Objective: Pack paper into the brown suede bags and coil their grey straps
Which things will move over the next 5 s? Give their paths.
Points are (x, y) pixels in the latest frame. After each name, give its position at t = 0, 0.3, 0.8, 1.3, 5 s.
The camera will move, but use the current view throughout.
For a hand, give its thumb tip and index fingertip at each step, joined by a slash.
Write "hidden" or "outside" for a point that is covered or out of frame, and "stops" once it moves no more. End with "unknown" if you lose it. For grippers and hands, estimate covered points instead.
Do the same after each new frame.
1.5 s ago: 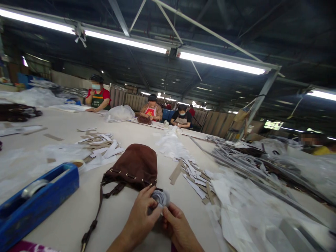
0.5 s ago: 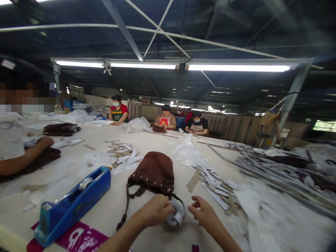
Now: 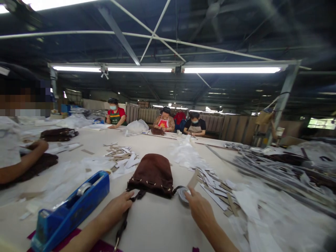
brown suede fringed bag: (153, 175) (153, 178) (154, 173) (155, 175) (148, 182)
grey wrapped strap: (183, 195) (192, 191) stops
grey wrapped strap: (121, 230) (152, 235) (157, 218) (157, 218) (144, 243)
left hand: (125, 208)/(134, 213) (144, 222)/(152, 227) (149, 184)/(152, 188) (148, 173)/(151, 176) outside
right hand: (193, 202)/(183, 199) (182, 215)/(173, 216) (176, 195)/(169, 184) (172, 198)/(165, 189) (145, 249)/(145, 247)

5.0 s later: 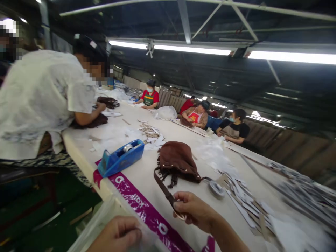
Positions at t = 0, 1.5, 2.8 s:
grey wrapped strap: (174, 205) (144, 228) (136, 214)
left hand: (146, 233)/(144, 247) (141, 220)/(145, 230) (130, 204)/(128, 213)
right hand: (172, 209)/(170, 208) (140, 215)/(139, 212) (138, 192)/(141, 197)

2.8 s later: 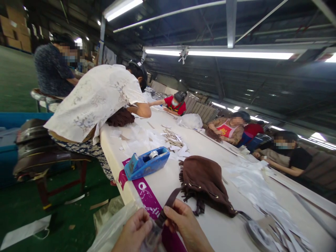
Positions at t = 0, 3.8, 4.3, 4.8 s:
grey wrapped strap: (156, 230) hidden hidden (160, 221)

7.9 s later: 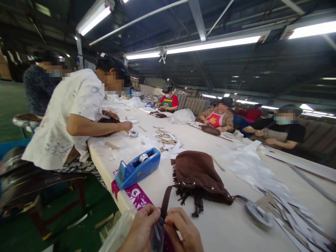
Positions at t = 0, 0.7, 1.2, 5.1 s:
grey wrapped strap: (158, 232) (161, 230) (167, 221) hidden
left hand: (162, 208)/(156, 216) (167, 216)/(162, 218) (167, 225)/(167, 216) unknown
right hand: (167, 225)/(166, 231) (169, 222)/(169, 231) (176, 205)/(173, 210) unknown

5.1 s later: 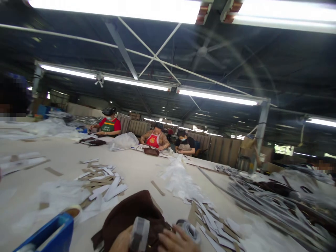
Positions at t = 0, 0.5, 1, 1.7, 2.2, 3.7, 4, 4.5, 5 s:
grey wrapped strap: hidden hidden (149, 246) outside outside outside outside outside outside
brown cardboard strip: hidden hidden (161, 198) outside outside outside outside outside hidden

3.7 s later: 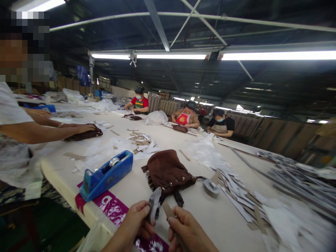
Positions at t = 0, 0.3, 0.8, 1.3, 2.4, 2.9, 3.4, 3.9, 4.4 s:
grey wrapped strap: (154, 206) (154, 205) (153, 210) (153, 209) (151, 196) (149, 192) (141, 201) (134, 201) (136, 197)
brown cardboard strip: (171, 217) (165, 222) (158, 227) hidden (141, 198) (138, 194) (136, 202) (133, 199) (134, 204)
left hand: (155, 204)/(153, 210) (153, 204)/(150, 212) (153, 205)/(149, 215) (146, 210)/(147, 200) (143, 205)/(138, 189) (143, 198)/(138, 196) (138, 201)/(132, 206) (130, 204)/(131, 202) (136, 196)/(137, 195)
right hand: (166, 215)/(167, 221) (165, 226)/(168, 237) (155, 220)/(157, 227) (148, 219)/(147, 222) (147, 199)/(152, 197) (146, 196)/(149, 193) (152, 192)/(151, 197) (142, 199)/(137, 196) (145, 197)/(136, 192)

